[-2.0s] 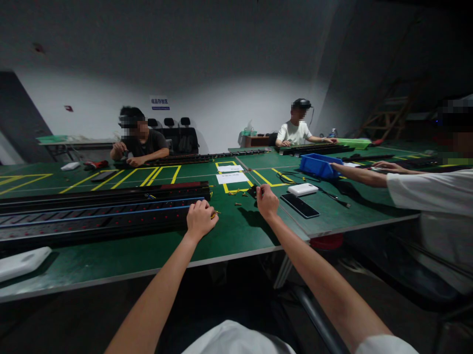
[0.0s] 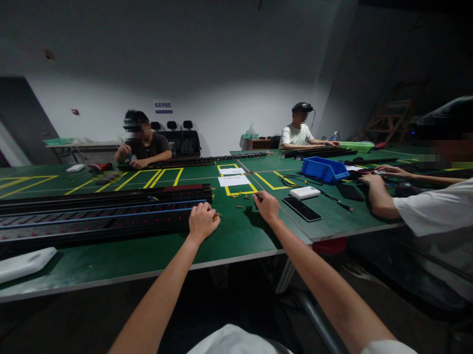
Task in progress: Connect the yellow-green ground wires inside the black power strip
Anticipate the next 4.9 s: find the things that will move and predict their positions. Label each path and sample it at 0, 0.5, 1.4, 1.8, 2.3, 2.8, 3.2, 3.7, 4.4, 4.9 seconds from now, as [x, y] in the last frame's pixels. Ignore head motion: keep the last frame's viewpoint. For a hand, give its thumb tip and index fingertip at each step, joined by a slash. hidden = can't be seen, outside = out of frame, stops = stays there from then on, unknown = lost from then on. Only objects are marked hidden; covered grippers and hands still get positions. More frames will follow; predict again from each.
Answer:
right hand: [255, 195]/[256, 195] [249, 200]/[250, 199] [247, 205]/[249, 202] [248, 205]/[249, 202] [247, 203]/[249, 202] [248, 201]/[250, 200] [249, 200]/[251, 200] [249, 202]/[251, 201] [251, 203]/[252, 201] [253, 204]/[251, 200]

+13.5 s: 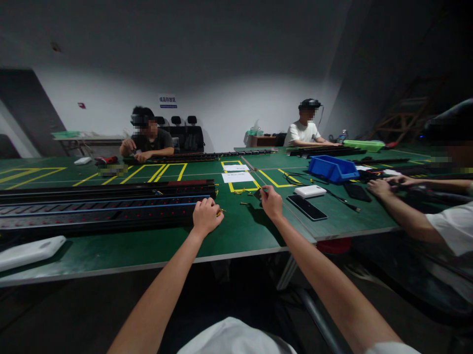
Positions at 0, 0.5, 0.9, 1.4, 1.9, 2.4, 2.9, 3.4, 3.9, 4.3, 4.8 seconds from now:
black plastic end cap: [258, 194] [259, 193] [257, 194] [259, 194] [259, 194] [259, 194] [259, 194] [258, 195] [258, 196] [257, 194] [248, 194]
right hand: [262, 189]/[262, 188] [263, 188]/[261, 188] [262, 188]/[260, 189] [263, 188]/[261, 189] [263, 189]/[262, 188] [263, 189]/[261, 189] [264, 188]/[262, 188] [262, 190]/[261, 190] [261, 191]/[260, 191] [261, 190]/[261, 189] [246, 199]/[245, 202]

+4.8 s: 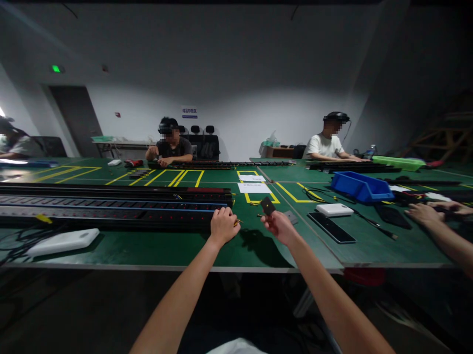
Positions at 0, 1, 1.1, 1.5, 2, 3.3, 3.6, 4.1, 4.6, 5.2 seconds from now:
black plastic end cap: [267, 206] [255, 230] [253, 230] [252, 232] [251, 233] [252, 237] stops
right hand: [265, 210]/[264, 213] [259, 229]/[257, 232] [259, 230]/[256, 232] [258, 230]/[255, 232] [257, 231]/[254, 231] [254, 233]/[253, 235] stops

